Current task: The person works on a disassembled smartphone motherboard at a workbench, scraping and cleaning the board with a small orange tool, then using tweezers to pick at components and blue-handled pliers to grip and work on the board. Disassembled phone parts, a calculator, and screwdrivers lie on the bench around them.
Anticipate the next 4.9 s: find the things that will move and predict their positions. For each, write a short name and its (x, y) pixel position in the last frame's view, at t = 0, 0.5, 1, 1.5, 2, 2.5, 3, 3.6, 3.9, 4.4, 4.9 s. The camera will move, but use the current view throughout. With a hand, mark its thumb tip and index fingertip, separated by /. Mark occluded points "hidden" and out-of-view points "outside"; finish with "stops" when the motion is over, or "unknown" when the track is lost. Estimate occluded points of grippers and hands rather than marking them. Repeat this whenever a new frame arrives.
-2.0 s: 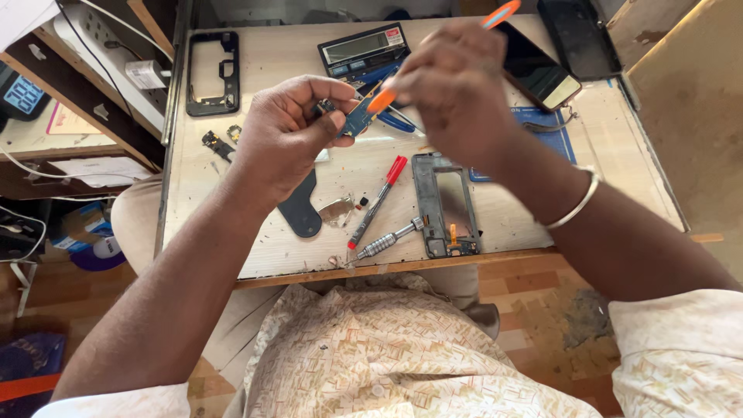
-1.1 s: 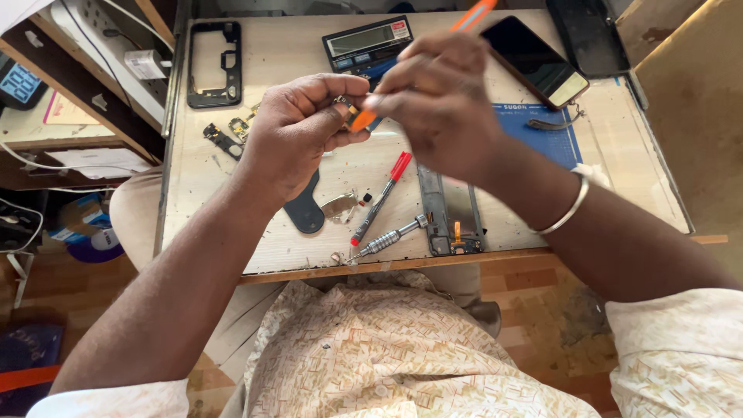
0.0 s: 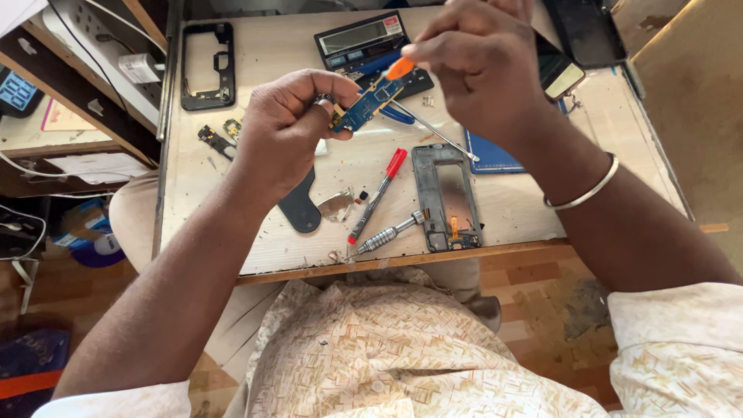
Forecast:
blue phone motherboard: (370, 101) (366, 99) (358, 113) (370, 122) (374, 130) (356, 105) (366, 91) (364, 93) (368, 93) (363, 100) (357, 96)
orange toothbrush: (401, 69) (407, 70) (374, 106) (356, 116) (354, 120) (362, 117) (375, 98) (367, 115) (400, 69) (378, 97) (373, 95)
left hand: (326, 109)/(353, 94) (318, 102)/(347, 101) (335, 105)/(354, 88) (365, 131)/(368, 87) (364, 142)/(368, 88) (343, 106)/(354, 82) (339, 104)/(353, 80) (332, 102)/(351, 81) (329, 103)/(349, 85) (329, 109)/(350, 94) (322, 105)/(345, 92)
right hand: (430, 55)/(411, 65) (438, 54)/(415, 64) (407, 88)/(393, 100) (400, 97)/(371, 104) (395, 103)/(373, 108) (394, 100)/(381, 107) (404, 74)/(383, 93) (411, 92)/(386, 102) (433, 50)/(411, 62) (422, 74)/(402, 89) (409, 77)/(403, 91)

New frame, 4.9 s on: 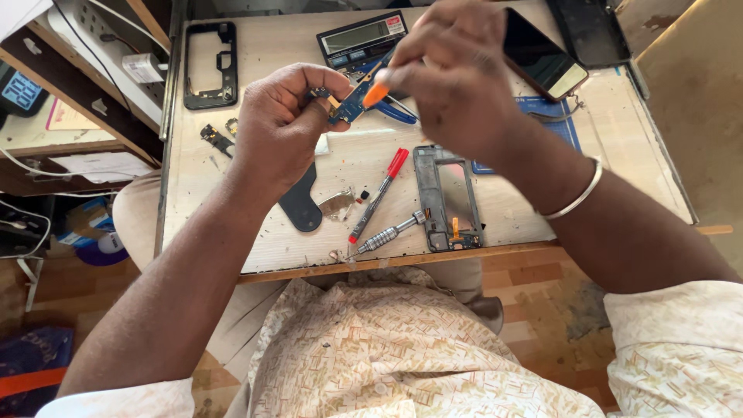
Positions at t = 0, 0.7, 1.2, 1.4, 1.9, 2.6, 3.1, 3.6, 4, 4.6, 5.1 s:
blue phone motherboard: (359, 95) (358, 102) (369, 83) (366, 82) (371, 122) (356, 121) (355, 131) (344, 108) (353, 115) stops
orange toothbrush: (375, 94) (375, 93) (445, 2) (432, 3) (397, 75) (376, 84) (360, 100) (415, 35) (405, 43) (401, 60) (386, 79)
left hand: (324, 104)/(347, 92) (326, 106)/(349, 95) (319, 100)/(343, 89) (320, 98)/(340, 86) (368, 135)/(368, 118) (362, 120)/(356, 127) (361, 122)/(355, 133) (348, 108)/(349, 112) (358, 113)/(360, 118) (359, 115)/(354, 125) (359, 118)/(355, 130)
right hand: (411, 77)/(405, 91) (401, 70)/(387, 85) (463, 7)/outside (444, 19)/(436, 12) (385, 99)/(372, 83) (380, 96)/(388, 83) (373, 105)/(383, 100) (418, 39)/(422, 32) (411, 48)/(415, 45) (401, 73)/(407, 64) (391, 91)/(385, 70)

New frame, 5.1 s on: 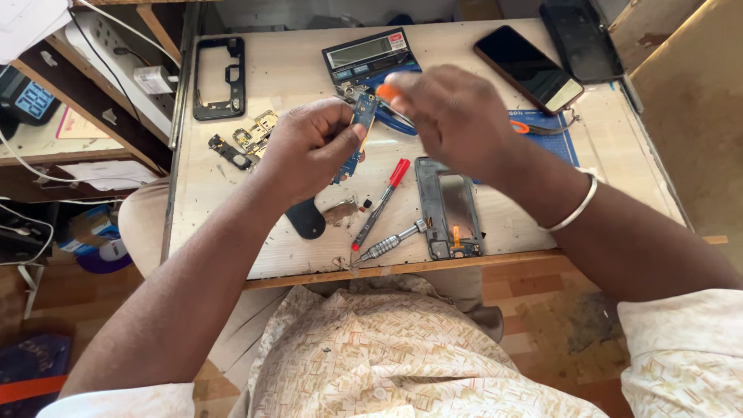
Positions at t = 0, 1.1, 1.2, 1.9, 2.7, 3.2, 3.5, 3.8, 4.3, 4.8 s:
blue phone motherboard: (359, 128) (359, 125) (355, 133) (351, 118) (358, 122) (356, 118) (356, 110) (358, 106) (357, 96) (350, 88)
orange toothbrush: (389, 92) (379, 96) (362, 122) (358, 123) (364, 115) (364, 115) (364, 115) (370, 106) (364, 130) (369, 121)
left hand: (361, 129)/(357, 140) (364, 132)/(361, 135) (370, 148)/(366, 137) (361, 144)/(357, 122) (363, 147)/(365, 123) (359, 145)/(362, 120) (361, 149)/(368, 109) (359, 146)/(369, 101) (354, 141)/(365, 101) (351, 133)/(364, 93)
right hand: (393, 104)/(387, 83) (391, 108)/(370, 81) (387, 122)/(365, 96) (386, 133)/(358, 112) (394, 120)/(365, 102) (390, 115)/(360, 105) (395, 116)/(362, 101) (398, 114)/(364, 99) (389, 128)/(374, 118) (390, 122)/(377, 110)

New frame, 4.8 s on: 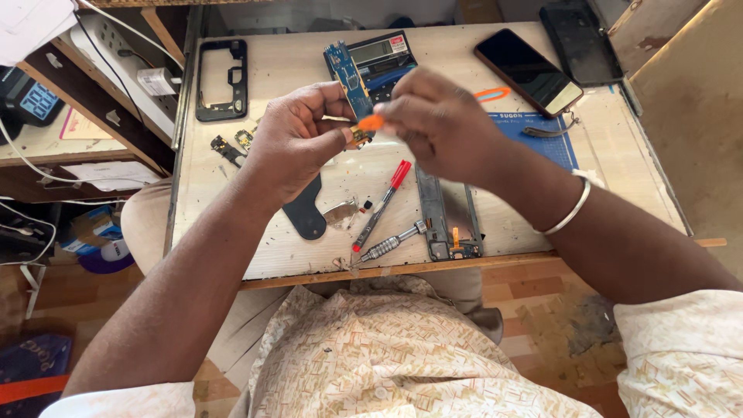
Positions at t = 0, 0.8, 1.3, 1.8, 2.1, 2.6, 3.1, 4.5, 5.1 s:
blue phone motherboard: (352, 91) (351, 84) (354, 86) (369, 145) (367, 142) (363, 137) (364, 145) (366, 143) (370, 143)
orange toothbrush: (370, 123) (356, 136) (372, 116) (371, 114) (371, 107) (399, 76) (379, 107) (377, 102) (406, 73)
left hand: (352, 135)/(365, 96) (345, 144)/(362, 95) (356, 141)/(359, 101) (365, 137)/(355, 152) (367, 137)/(350, 150) (361, 132)/(342, 151) (363, 137)/(345, 151) (364, 142)/(347, 156) (367, 143)/(350, 159)
right hand: (391, 124)/(378, 112) (391, 127)/(366, 121) (392, 119)/(372, 107) (401, 107)/(384, 97) (402, 106)/(390, 99) (416, 82)/(412, 67) (400, 110)/(391, 99) (397, 108)/(393, 94) (412, 75)/(405, 62)

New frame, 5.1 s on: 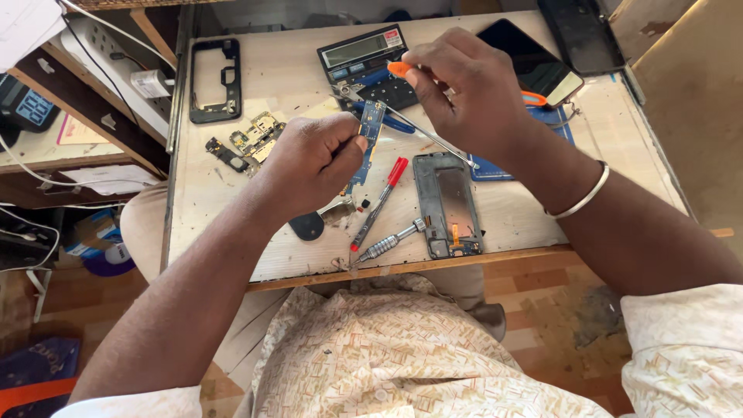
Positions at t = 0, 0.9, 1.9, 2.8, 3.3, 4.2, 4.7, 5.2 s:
blue phone motherboard: (367, 140) (362, 136) (359, 139) (358, 130) (360, 124) (357, 131) (356, 127) (361, 132)
orange toothbrush: (401, 69) (401, 66) (365, 117) (367, 105) (358, 148) (368, 107) (359, 144) (372, 106)
left hand: (364, 141)/(347, 158) (358, 135)/(343, 154) (355, 131)/(340, 146) (371, 153)/(353, 151) (375, 163)/(347, 156) (377, 166)/(362, 146) (376, 166)/(346, 153) (378, 170)/(359, 153)
right hand: (407, 70)/(400, 57) (408, 69)/(405, 58) (382, 120)/(385, 112) (380, 114)/(378, 104) (379, 152)/(371, 138) (379, 114)/(382, 104) (373, 153)/(372, 138) (378, 114)/(385, 108)

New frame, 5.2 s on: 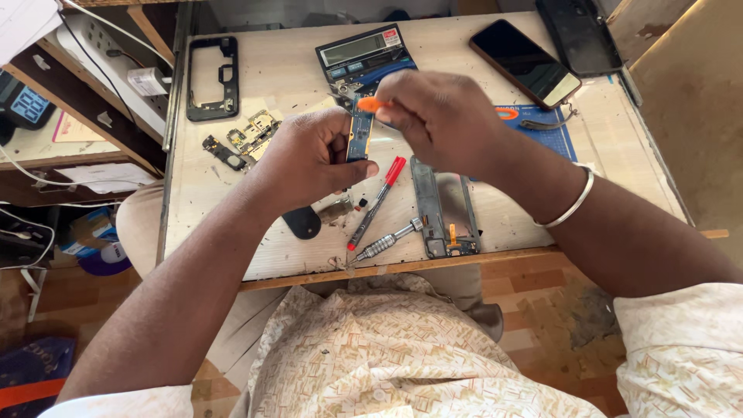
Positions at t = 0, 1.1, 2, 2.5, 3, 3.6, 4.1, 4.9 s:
blue phone motherboard: (359, 131) (356, 136) (353, 139) (359, 131) (357, 124) (344, 113) (334, 109) (358, 142)
orange toothbrush: (370, 104) (362, 123) (356, 127) (371, 99) (352, 152) (390, 75) (364, 119) (364, 126)
left hand: (376, 170)/(357, 152) (377, 171)/(350, 154) (370, 170)/(350, 153) (375, 171)/(356, 156) (376, 170)/(348, 152) (374, 145)/(356, 140) (340, 96)/(350, 115) (361, 141)/(365, 151)
right hand: (376, 113)/(383, 107) (381, 127)/(370, 116) (378, 127)/(366, 113) (379, 111)/(380, 96) (374, 151)/(365, 137) (403, 82)/(404, 72) (385, 125)/(383, 122) (385, 128)/(382, 121)

